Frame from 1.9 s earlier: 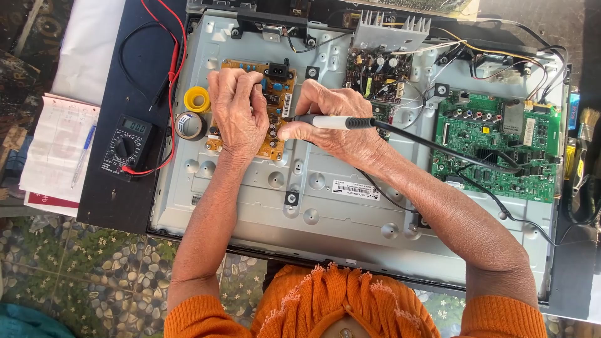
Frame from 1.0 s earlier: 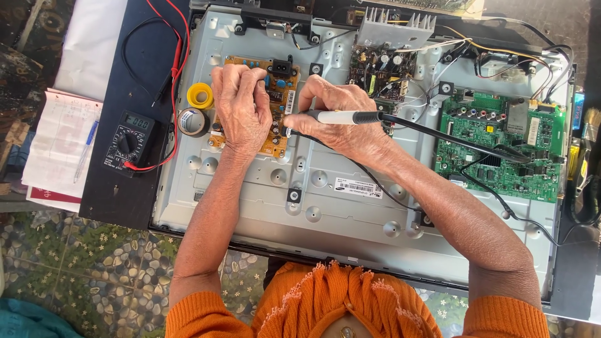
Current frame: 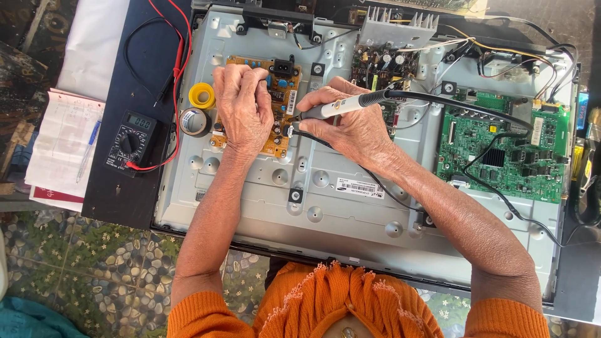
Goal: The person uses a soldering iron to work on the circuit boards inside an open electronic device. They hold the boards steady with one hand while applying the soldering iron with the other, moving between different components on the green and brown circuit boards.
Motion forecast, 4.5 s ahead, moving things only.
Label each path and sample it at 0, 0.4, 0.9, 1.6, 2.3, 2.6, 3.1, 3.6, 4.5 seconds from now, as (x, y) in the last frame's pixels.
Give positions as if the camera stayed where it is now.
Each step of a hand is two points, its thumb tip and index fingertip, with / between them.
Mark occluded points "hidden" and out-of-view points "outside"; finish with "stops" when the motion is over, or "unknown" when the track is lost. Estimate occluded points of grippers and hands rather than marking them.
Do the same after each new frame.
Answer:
white and grey soldering iron: (334, 108) (335, 105) (346, 101) (419, 105) (528, 132) (565, 128) outside outside outside
left hand: (258, 77)/(266, 76) (256, 77)/(266, 76) (265, 79)/(272, 76) (273, 116)/(281, 121) (271, 111)/(280, 129) (275, 110)/(281, 134) (277, 111)/(278, 126) (276, 117)/(277, 121) (408, 140)/(389, 99)
right hand: (297, 124)/(301, 110) (301, 119)/(303, 107) (309, 118)/(313, 104) (359, 115)/(366, 99) (442, 124)/(461, 106) (467, 124)/(490, 97) outside outside/(594, 131) (578, 131)/(567, 127)

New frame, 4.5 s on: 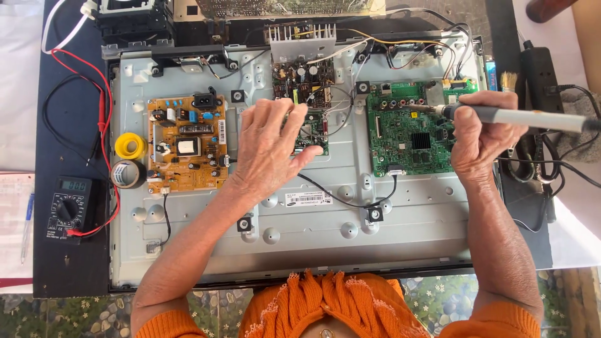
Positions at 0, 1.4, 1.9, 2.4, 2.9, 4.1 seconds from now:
white and grey soldering iron: (507, 116) (481, 124) (482, 124) (483, 125) (482, 127) (495, 125)
left hand: (325, 148)/(301, 113) (309, 141)/(293, 115) (315, 153)/(293, 103) (310, 160)/(288, 102) (311, 160)/(289, 102) (312, 160)/(285, 98)
right hand: (466, 107)/(462, 103) (440, 111)/(444, 106) (443, 111)/(445, 106) (444, 111)/(445, 107) (442, 114)/(445, 108) (452, 118)/(452, 120)

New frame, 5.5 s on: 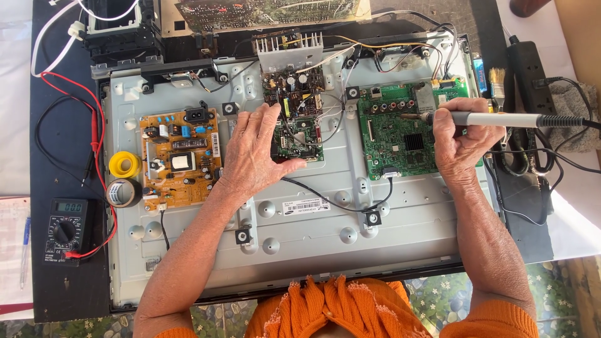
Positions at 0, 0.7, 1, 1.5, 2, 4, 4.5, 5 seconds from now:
white and grey soldering iron: (484, 119) (469, 131) (481, 124) (477, 123) (476, 122) hidden hidden (467, 115)
right hand: (443, 112)/(442, 114) (428, 116)/(432, 119) (444, 113)/(446, 112) (437, 114)/(438, 114) (439, 111)/(436, 113) unknown

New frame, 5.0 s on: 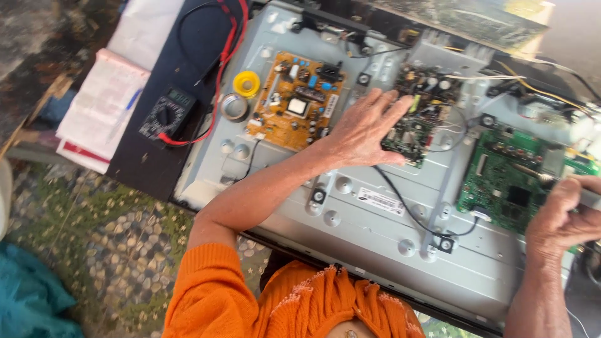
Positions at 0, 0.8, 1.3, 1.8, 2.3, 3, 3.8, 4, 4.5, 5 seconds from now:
white and grey soldering iron: (590, 198) outside (594, 181) outside outside outside (583, 210) (580, 207) (580, 205) (573, 206)
right hand: (574, 184)/(564, 181) (570, 176)/(571, 181) (554, 160)/(558, 164) (567, 164)/(569, 170) (586, 173)/(578, 179) (570, 170)/(566, 176) (542, 178)/(549, 182) (539, 178)/(545, 182) (541, 175)/(545, 180) (536, 175)/(545, 179)

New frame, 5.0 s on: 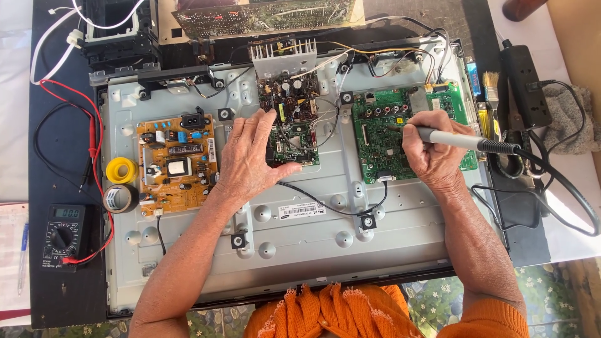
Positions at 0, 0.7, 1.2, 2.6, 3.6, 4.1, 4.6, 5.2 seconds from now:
white and grey soldering iron: (441, 137) (445, 136) (445, 134) (449, 133) (448, 133) (444, 130) (454, 131) (446, 131)

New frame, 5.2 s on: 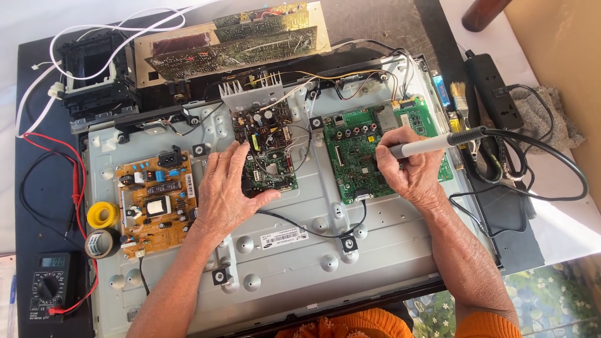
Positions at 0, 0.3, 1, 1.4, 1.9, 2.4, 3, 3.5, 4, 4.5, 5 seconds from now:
white and grey soldering iron: (414, 147) (412, 148) (505, 112) (487, 116) (476, 109) stops
right hand: (377, 147)/(380, 151) (375, 147)/(379, 151) (453, 102)/(447, 106) (446, 105)/(449, 109) stops

